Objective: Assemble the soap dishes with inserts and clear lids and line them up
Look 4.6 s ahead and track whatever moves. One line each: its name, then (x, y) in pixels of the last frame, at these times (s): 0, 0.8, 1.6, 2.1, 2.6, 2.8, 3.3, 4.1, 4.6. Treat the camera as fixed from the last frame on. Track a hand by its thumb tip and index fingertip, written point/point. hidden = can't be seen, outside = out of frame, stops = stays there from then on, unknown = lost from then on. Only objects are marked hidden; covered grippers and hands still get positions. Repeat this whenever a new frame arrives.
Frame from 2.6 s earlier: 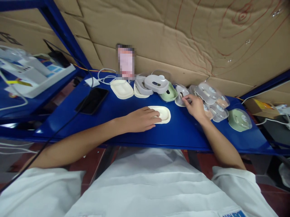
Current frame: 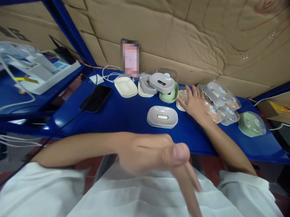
cream soap dish base: (162, 118) (160, 112) (160, 113) (158, 113) (154, 108) (158, 104) (184, 100) hidden hidden
grey slotted insert: (162, 116) (160, 110) (159, 111) (159, 112) (155, 106) (159, 102) (187, 98) (190, 94) (190, 94)
clear lid with sticker: (188, 91) (166, 107) (160, 109) (158, 109) (155, 103) (159, 98) (189, 94) (192, 92) (192, 92)
cream soap dish base: (182, 101) (182, 101) (182, 101) (182, 101) (179, 112) (170, 121) (171, 118) (163, 116) (164, 117)
green slotted insert: (169, 94) (169, 94) (169, 94) (169, 94) (169, 94) (169, 94) (169, 94) (169, 94) (176, 91)
right hand: (178, 98)/(185, 87) (172, 117)/(167, 103) (169, 120)/(161, 108) (175, 113)/(171, 103) (169, 123)/(169, 122) (172, 125)/(168, 121) (186, 106)/(192, 90) (177, 103)/(177, 93) (187, 95)/(184, 95)

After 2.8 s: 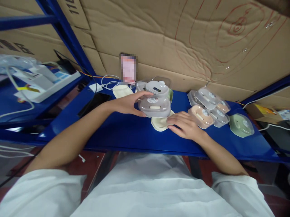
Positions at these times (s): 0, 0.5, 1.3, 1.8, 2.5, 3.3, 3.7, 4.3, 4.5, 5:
cream soap dish base: (155, 109) (178, 105) hidden hidden hidden hidden hidden hidden hidden hidden
grey slotted insert: (155, 107) (179, 102) (181, 99) stops
clear lid with sticker: (155, 104) (180, 99) stops
cream soap dish base: (162, 121) (164, 119) (158, 119) (159, 120) (159, 119) (156, 123) (155, 127) (158, 129) (159, 130) (161, 128)
green slotted insert: (170, 95) (170, 95) (170, 95) (169, 97) (170, 99) (158, 114) (156, 119) (157, 121) (159, 121) (160, 119)
left hand: (146, 117)/(154, 96) (157, 122)/(165, 108) (154, 127)/(152, 121) (154, 127)/(153, 121) (152, 125)/(154, 119) (151, 123)/(152, 118) (150, 128)/(151, 121) (151, 129)/(153, 125) (152, 128)/(154, 125) (154, 127)/(157, 125)
right hand: (167, 128)/(164, 124) (179, 110)/(184, 95) (172, 108)/(171, 99) (180, 101)/(178, 100) (172, 109)/(171, 103) (162, 127)/(158, 120) (159, 133)/(154, 125) (170, 113)/(166, 110) (171, 111)/(168, 107) (172, 112)/(165, 109)

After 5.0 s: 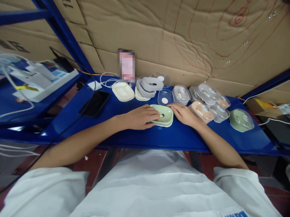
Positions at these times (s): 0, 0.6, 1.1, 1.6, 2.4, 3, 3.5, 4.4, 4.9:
cream soap dish base: (162, 124) (164, 126) (161, 120) (155, 113) hidden hidden hidden hidden hidden
green slotted insert: (161, 115) (163, 117) (160, 117) (155, 108) (156, 112) (157, 110) (166, 104) (173, 97) (173, 97)
clear lid with sticker: (165, 98) (165, 98) (165, 98) (168, 96) (159, 109) (159, 108) (167, 101) (174, 95) (174, 95)
cream soap dish base: (140, 96) (140, 96) (140, 96) (140, 96) (140, 96) (140, 96) (142, 104) (144, 115) (150, 126)
grey slotted insert: (145, 89) (145, 89) (145, 89) (145, 89) (145, 89) (145, 89) (145, 91) (160, 115) (157, 116)
left hand: (155, 124)/(157, 122) (158, 125)/(161, 123) (155, 126)/(156, 122) (155, 118)/(157, 111) (157, 124)/(160, 101) (156, 121)/(159, 100) (151, 105)/(153, 92) (147, 104)/(147, 105) (158, 124)/(164, 108)
right hand: (172, 109)/(165, 106) (171, 110)/(165, 108) (170, 111)/(164, 106) (182, 97)/(177, 93) (164, 120)/(156, 109) (163, 119)/(157, 108) (165, 113)/(167, 102) (161, 127)/(159, 119) (159, 130)/(154, 121)

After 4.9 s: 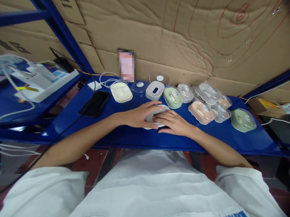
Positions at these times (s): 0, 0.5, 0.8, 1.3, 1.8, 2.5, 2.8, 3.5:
cream soap dish base: (150, 126) (151, 129) (153, 130) (158, 117) (158, 115) hidden hidden hidden
grey slotted insert: (157, 116) (153, 120) (155, 122) (158, 116) (158, 114) (158, 113) (159, 112) (160, 113)
clear lid with sticker: (139, 87) (139, 89) (140, 93) (141, 95) (144, 92) (159, 111) stops
left hand: (158, 124)/(164, 108) (144, 99)/(145, 94) (146, 102)/(144, 95) (144, 102)/(142, 96) (142, 98)/(142, 87) (156, 120)/(161, 113) (157, 119)/(162, 112) (157, 121)/(165, 108)
right hand: (158, 130)/(154, 121) (159, 130)/(150, 126) (158, 134)/(151, 129) (161, 124)/(153, 121) (160, 123)/(156, 109) (159, 123)/(162, 101) (161, 122)/(163, 101) (162, 122)/(162, 103)

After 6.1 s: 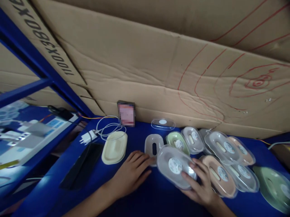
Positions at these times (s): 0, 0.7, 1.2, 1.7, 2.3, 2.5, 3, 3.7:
grey slotted insert: (176, 168) (160, 142) (150, 138) stops
clear lid with sticker: (176, 166) (159, 140) (150, 136) stops
grey slotted insert: (154, 148) (159, 178) (166, 171) (165, 173) (166, 192) (161, 179) (158, 164) (159, 166)
cream soap dish base: (115, 147) (115, 147) (127, 155) (169, 205) outside (161, 181) (157, 167) (156, 169)
clear lid with sticker: (163, 124) (163, 124) (163, 124) (163, 124) (163, 124) (163, 124) (163, 123) (163, 182)
left hand: (150, 171)/(155, 161) (156, 199)/(162, 187) (124, 167)/(127, 168) (153, 192)/(163, 192) (160, 208)/(168, 210) (154, 192)/(161, 189) (151, 180)/(155, 174) (152, 179)/(156, 157)
right hand: (181, 184)/(180, 177) (160, 155)/(161, 142) (171, 198)/(165, 185) (178, 196)/(170, 188) outside (173, 198)/(166, 196) (170, 132)/(170, 119) (167, 192)/(163, 183)

